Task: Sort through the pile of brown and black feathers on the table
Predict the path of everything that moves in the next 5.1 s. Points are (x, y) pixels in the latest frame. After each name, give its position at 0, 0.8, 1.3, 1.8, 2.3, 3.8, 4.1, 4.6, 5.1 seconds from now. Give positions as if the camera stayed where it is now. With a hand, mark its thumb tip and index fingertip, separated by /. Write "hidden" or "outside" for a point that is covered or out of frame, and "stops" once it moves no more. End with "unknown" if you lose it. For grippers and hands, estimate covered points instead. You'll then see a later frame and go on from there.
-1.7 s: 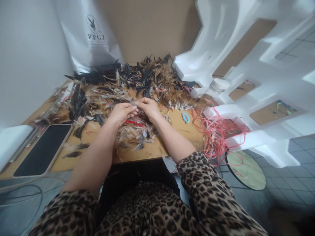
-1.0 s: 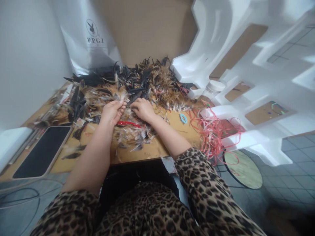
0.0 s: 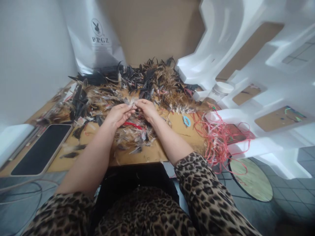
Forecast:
small bunch of brown feathers: (131, 101) (129, 97) (129, 99) (130, 97) (115, 91) (129, 99) stops
left hand: (134, 106)/(133, 106) (133, 106)/(133, 107) (132, 105)/(131, 107) (134, 107)/(134, 108) (120, 97)/(120, 100) (131, 106)/(131, 107) stops
right hand: (134, 101)/(137, 104) (132, 103)/(134, 104) (132, 103)/(134, 103) (131, 103)/(135, 106) (134, 109)/(132, 110) (133, 104)/(134, 105) stops

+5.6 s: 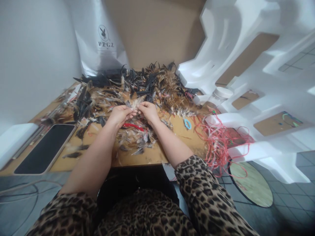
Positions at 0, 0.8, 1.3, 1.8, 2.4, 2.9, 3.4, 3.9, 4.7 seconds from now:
small bunch of brown feathers: (134, 102) (135, 99) (134, 99) (133, 99) (125, 94) (124, 94) (122, 94) (123, 93) (127, 95)
bundle of short red ties: (134, 127) (134, 127) (134, 127) (134, 127) (134, 127) (134, 127) (130, 125) (133, 120) (134, 119)
left hand: (135, 109)/(134, 110) (138, 108)/(137, 110) (137, 108)/(137, 111) (137, 109)/(138, 111) (129, 100)/(130, 104) (127, 100)/(128, 103) (125, 99)/(126, 104) (128, 100)/(129, 104) (129, 105)/(131, 109)
right hand: (136, 105)/(138, 107) (135, 106)/(139, 109) (135, 106)/(138, 108) (135, 106)/(140, 110) (135, 110)/(136, 111) (139, 109)/(140, 110) (134, 127)/(134, 126) (132, 117)/(133, 119) (140, 108)/(141, 108)

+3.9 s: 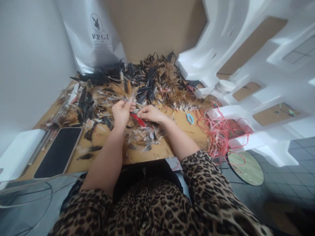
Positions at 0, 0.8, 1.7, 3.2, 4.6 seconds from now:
small bunch of brown feathers: (127, 92) (131, 94) (128, 91) (136, 100) (154, 111)
left hand: (132, 100)/(133, 103) (133, 104)/(135, 108) (134, 101)/(133, 106) (140, 108)/(138, 111) (151, 118)/(149, 122)
right hand: (138, 116)/(138, 118) (144, 106)/(145, 106) (144, 103)/(144, 104) (143, 107)/(144, 109) (148, 112)/(148, 111)

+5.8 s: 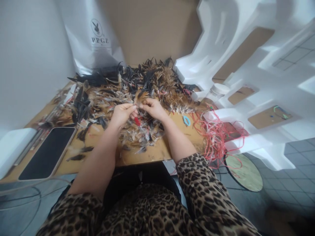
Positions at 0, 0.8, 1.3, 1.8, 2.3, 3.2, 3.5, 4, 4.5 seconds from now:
small bunch of brown feathers: (141, 100) (147, 111) (137, 102) (141, 98) (140, 101) (139, 108) stops
left hand: (137, 108)/(137, 111) (142, 119)/(141, 121) (138, 110)/(137, 113) (139, 111)/(138, 113) (139, 108)/(139, 109) (138, 112)/(137, 111) stops
right hand: (139, 106)/(141, 109) (141, 114)/(142, 113) (138, 108)/(141, 107) (141, 103)/(145, 104) (138, 107)/(141, 108) stops

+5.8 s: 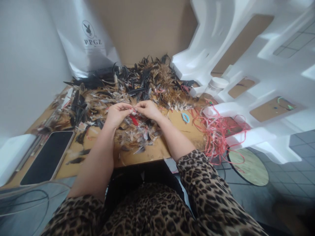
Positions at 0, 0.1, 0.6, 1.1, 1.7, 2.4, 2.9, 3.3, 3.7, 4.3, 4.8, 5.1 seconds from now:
small bunch of brown feathers: (134, 108) (134, 108) (133, 109) (134, 110) (134, 110) (135, 106) (135, 103) (133, 100) (133, 102) (136, 101) (133, 102) (135, 99)
left hand: (135, 111)/(132, 108) (135, 111)/(132, 108) (133, 113)/(134, 106) (132, 112)/(133, 109) (133, 112)/(133, 109) (132, 110)/(131, 110) (129, 106)/(126, 106) (132, 107)/(130, 107) (134, 110)/(133, 109) (135, 110)/(133, 107) (136, 111)/(136, 110) (137, 110)/(134, 107)
right hand: (135, 109)/(134, 111) (136, 110)/(134, 111) (134, 111)/(133, 112) (134, 112)/(134, 112) (135, 111)/(134, 112) (140, 107)/(140, 108) (141, 98)/(143, 100) (135, 104)/(136, 105) (135, 105)/(136, 106) (134, 106)/(136, 106) (135, 106)/(135, 107) (135, 106)/(138, 108)

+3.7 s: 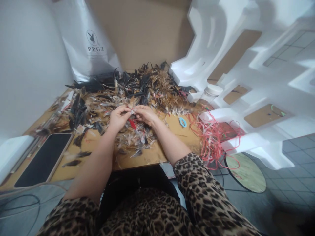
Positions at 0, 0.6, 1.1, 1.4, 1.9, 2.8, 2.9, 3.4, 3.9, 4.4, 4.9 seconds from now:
small bunch of brown feathers: (131, 106) (134, 105) (131, 106) (133, 104) (129, 105) (130, 106) (129, 106) (157, 97) (170, 104) (169, 102) (162, 102)
left hand: (132, 113)/(131, 113) (133, 114)/(131, 111) (134, 115)/(134, 114) (135, 114)/(132, 111) (131, 110)/(130, 111) (133, 113)/(130, 113) (133, 113)/(129, 113) (130, 109)/(130, 109) (126, 107)/(126, 107) (115, 104)/(115, 104) (109, 103)/(109, 103)
right hand: (133, 109)/(134, 110) (132, 110)/(134, 110) (133, 110)/(133, 111) (134, 110)/(137, 112) (131, 111)/(134, 113) (132, 110)/(135, 112) (132, 110)/(134, 112) (160, 100)/(164, 105) (171, 109)/(171, 111) (173, 104)/(173, 103) (133, 118)/(135, 121)

